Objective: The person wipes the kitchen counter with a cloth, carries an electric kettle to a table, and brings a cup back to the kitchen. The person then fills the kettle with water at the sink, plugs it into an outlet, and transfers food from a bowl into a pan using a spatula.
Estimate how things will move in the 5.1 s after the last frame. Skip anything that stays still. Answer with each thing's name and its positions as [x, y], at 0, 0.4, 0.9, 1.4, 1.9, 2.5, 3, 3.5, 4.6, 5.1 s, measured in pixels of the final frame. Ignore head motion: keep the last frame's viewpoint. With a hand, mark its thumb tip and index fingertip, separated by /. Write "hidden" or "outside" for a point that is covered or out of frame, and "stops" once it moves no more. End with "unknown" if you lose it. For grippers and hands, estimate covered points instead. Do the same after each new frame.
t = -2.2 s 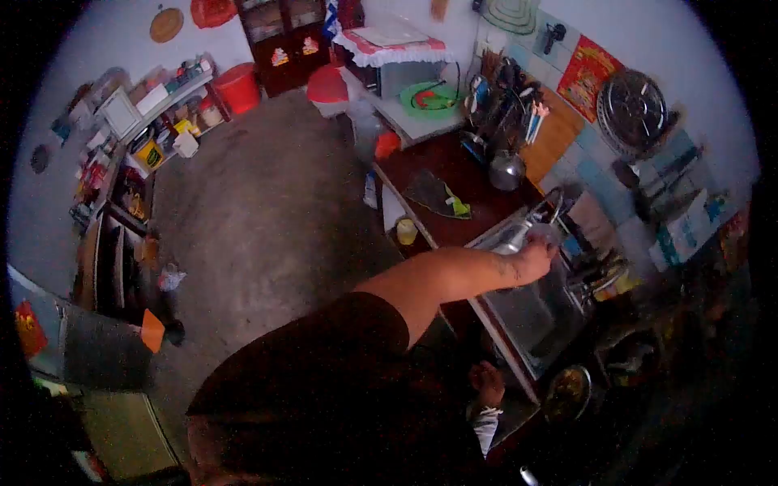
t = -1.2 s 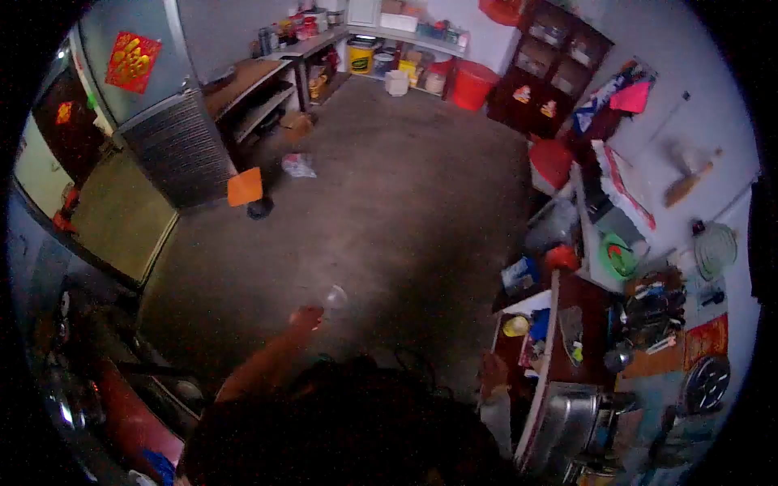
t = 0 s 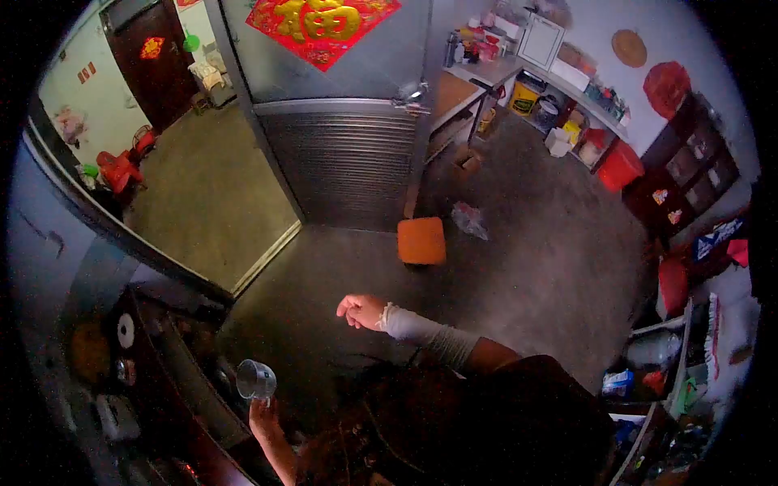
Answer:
clear glass cup with handle: [255, 380] [198, 279] [172, 194] [167, 149] [183, 97] [213, 65] [240, 49] [278, 51] stops
left hand: [248, 395]/[254, 388] [188, 291]/[197, 292] [160, 201]/[164, 205] [159, 155]/[161, 157] [176, 101]/[178, 103] [206, 67]/[207, 69] [224, 50]/[226, 51] [244, 49]/[244, 51] [256, 45]/[257, 47] [261, 36]/[260, 39]
right hand: [345, 303]/[339, 308] [278, 230]/[274, 232] [218, 163]/[221, 168] [204, 123]/[204, 126] [200, 92]/[201, 95] [217, 65]/[221, 66] [243, 51]/[248, 50] [281, 52]/[285, 52] [278, 60]/[277, 63] [264, 91]/[266, 93]

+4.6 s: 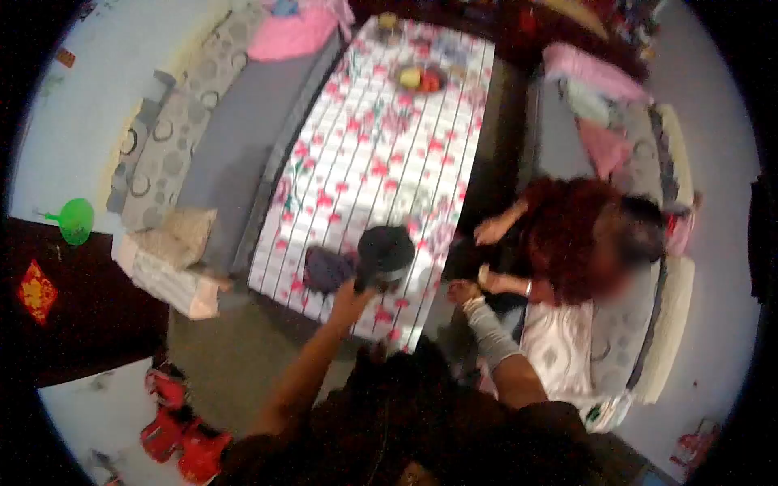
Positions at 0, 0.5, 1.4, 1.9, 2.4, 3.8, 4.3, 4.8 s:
black electric kettle: [384, 258] [380, 255] [380, 229] [379, 228] [379, 227] [376, 236] [394, 307] [510, 474]
left hand: [373, 288]/[367, 282] [375, 254]/[365, 254] [398, 211]/[378, 217] [402, 208]/[385, 209] [406, 203]/[389, 204] [377, 221]/[367, 229] [384, 327]/[376, 323] outside/[494, 484]
right hand: [452, 275]/[446, 277] [461, 357]/[460, 351] [458, 372]/[457, 372] [457, 377]/[455, 377] [456, 385]/[461, 375] [460, 384]/[460, 378] [417, 443]/[419, 447] outside

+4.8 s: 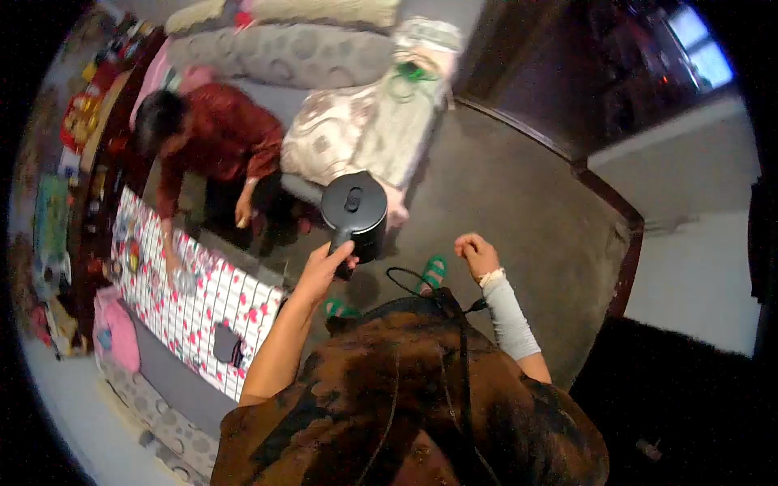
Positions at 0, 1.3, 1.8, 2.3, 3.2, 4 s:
black electric kettle: [355, 215] [616, 47] [610, 21] outside outside outside
left hand: [353, 235]/[355, 244] [614, 58]/[605, 56] [607, 32]/[599, 28] outside outside outside
right hand: [464, 232]/[458, 232] [619, 44]/[624, 49] [613, 15]/[618, 19] outside outside outside

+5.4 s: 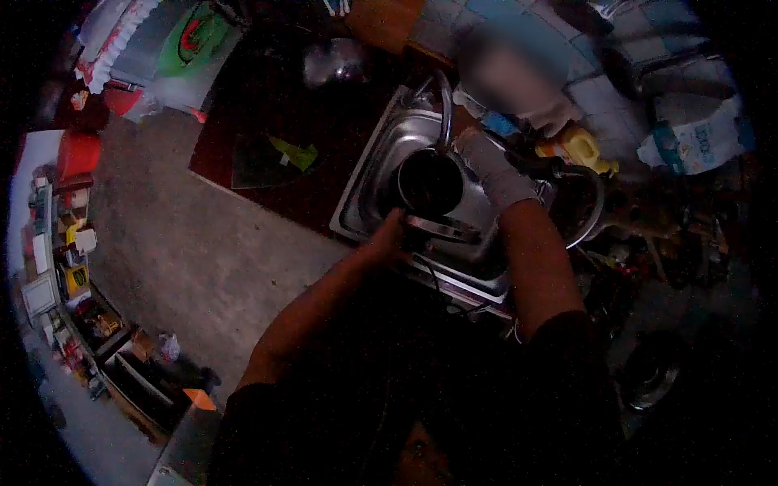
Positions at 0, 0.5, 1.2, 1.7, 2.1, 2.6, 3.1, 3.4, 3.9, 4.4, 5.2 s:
black electric kettle: [429, 192] [429, 191] [431, 184] [432, 186] [434, 184] [440, 176] [440, 176] [435, 178] [432, 181] [428, 185] [424, 190]
left hand: [409, 209]/[425, 221] [410, 208]/[423, 217] [409, 200]/[430, 214] [399, 196]/[424, 210] [408, 200]/[431, 212] [424, 182]/[440, 201] [423, 189]/[442, 203] [415, 191]/[433, 199] [403, 197]/[419, 204] [402, 199]/[419, 205] [397, 206]/[414, 213]

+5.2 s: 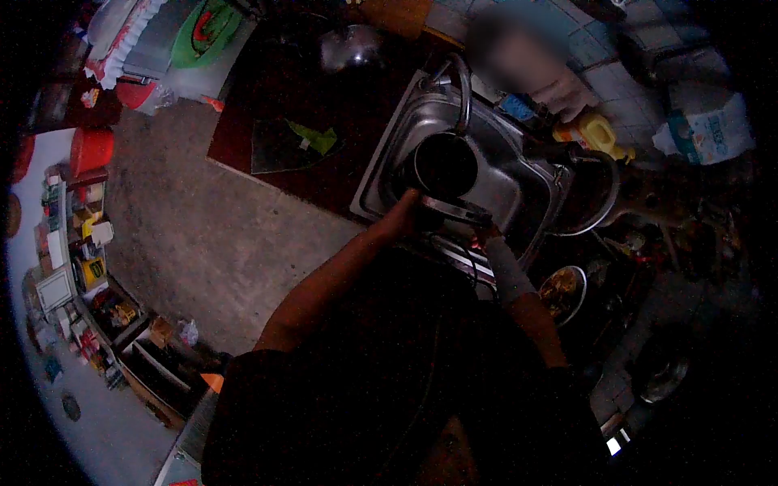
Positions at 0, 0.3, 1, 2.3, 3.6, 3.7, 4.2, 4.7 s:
black electric kettle: [444, 171] [444, 169] [445, 168] [449, 159] [444, 163] [442, 164] [443, 168] [470, 204]
left hand: [418, 186]/[434, 193] [420, 185]/[437, 193] [418, 186]/[435, 191] [423, 187]/[428, 186] [421, 177]/[427, 187] [421, 174]/[426, 187] [415, 178]/[423, 191] [428, 236]/[433, 211]
right hand: [488, 214]/[472, 219] [479, 214]/[470, 220] [477, 213]/[474, 213] [459, 97]/[455, 94] [461, 93]/[457, 91] [462, 92]/[458, 90] [467, 82]/[462, 80] [517, 183]/[503, 171]

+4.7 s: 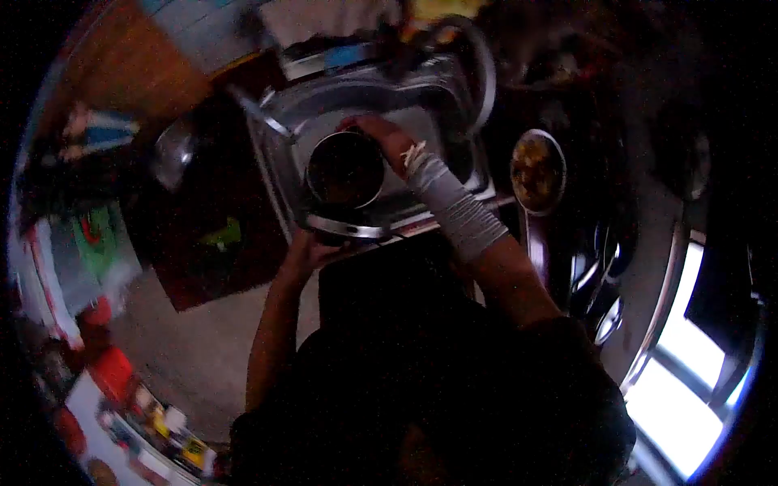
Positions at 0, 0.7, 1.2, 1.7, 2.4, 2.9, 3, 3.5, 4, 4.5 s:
black electric kettle: [345, 176] [504, 358] [531, 433] [523, 464] [518, 481] [529, 479] [531, 478] [536, 471] stops
left hand: [338, 233]/[332, 206] [479, 369]/[462, 372] [523, 436]/[518, 431] [521, 462]/[520, 456] [516, 479]/[515, 476] [525, 478]/[524, 475] [528, 478]/[528, 475] [532, 473]/[531, 469] stops
right hand: [360, 123]/[344, 124] [541, 349]/[535, 331] [528, 434]/[531, 425] [458, 467]/[458, 462] [471, 476]/[472, 474] [486, 476]/[487, 474] [490, 475]/[490, 474] [510, 472]/[511, 469] [518, 458]/[518, 456] [522, 457]/[523, 454]

